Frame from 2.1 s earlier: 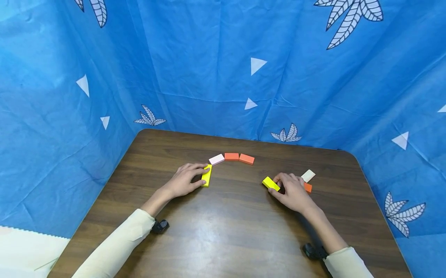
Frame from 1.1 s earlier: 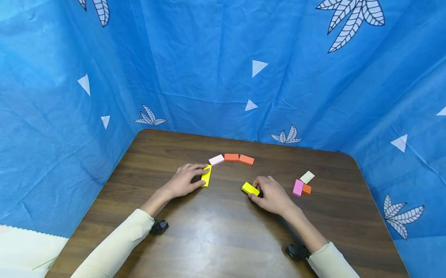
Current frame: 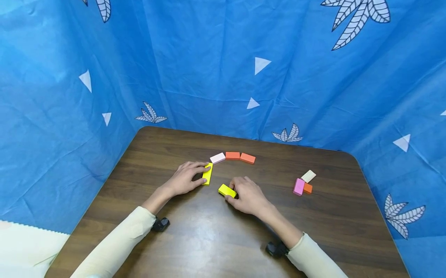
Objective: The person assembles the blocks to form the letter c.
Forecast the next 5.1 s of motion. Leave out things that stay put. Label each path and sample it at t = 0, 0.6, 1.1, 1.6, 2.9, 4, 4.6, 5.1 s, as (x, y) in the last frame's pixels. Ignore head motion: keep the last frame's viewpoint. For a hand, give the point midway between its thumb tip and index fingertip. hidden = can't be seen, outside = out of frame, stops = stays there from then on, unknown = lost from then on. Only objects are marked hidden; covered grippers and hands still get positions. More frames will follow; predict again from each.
short yellow block: (227, 191) (216, 193) (212, 192) stops
right hand: (228, 197) (216, 198) (212, 197) (209, 199) (228, 190) (302, 188) (300, 191) (300, 191)

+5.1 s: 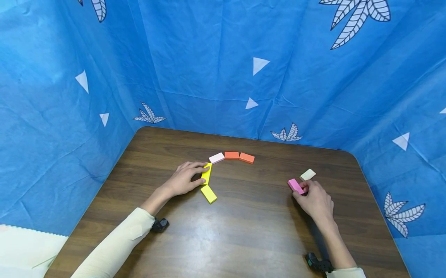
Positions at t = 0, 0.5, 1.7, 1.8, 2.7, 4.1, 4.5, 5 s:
bright pink block: (295, 187) (291, 187) (272, 189) (271, 190) (258, 195) (231, 203) (227, 205) (224, 205)
right hand: (299, 191) (295, 192) (276, 195) (274, 195) (262, 201) (234, 209) (229, 210) (226, 210)

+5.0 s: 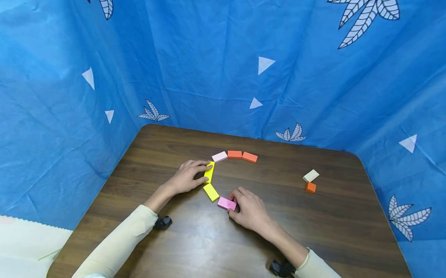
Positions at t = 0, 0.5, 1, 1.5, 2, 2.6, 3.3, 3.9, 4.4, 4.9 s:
right hand: (229, 209) (228, 209) (225, 208) (242, 201) (272, 195) (301, 181) (317, 174) stops

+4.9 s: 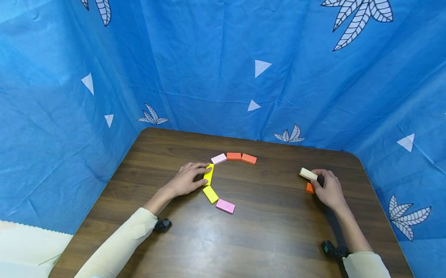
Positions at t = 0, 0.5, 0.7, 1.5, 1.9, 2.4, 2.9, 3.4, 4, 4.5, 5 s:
cream block: (308, 175) (301, 176) (296, 178) (277, 192) (272, 197) (262, 204) (253, 209) (248, 209) (245, 210) stops
right hand: (314, 177) (307, 179) (301, 181) (283, 196) (276, 201) (265, 208) (256, 214) (251, 214) (247, 214) (247, 213) (264, 205)

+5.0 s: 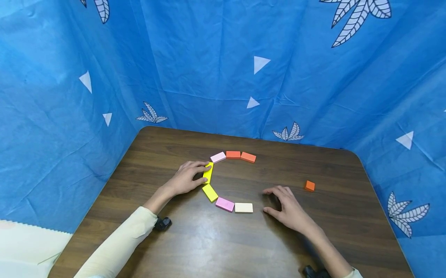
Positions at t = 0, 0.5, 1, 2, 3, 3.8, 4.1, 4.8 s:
small orange square block: (309, 186) (309, 186) (310, 184) (303, 187) (282, 195) (268, 201) (263, 203) (258, 203)
right hand: (264, 203) (299, 187) (311, 187) (304, 189) (282, 197) (267, 203) (262, 206) (257, 206)

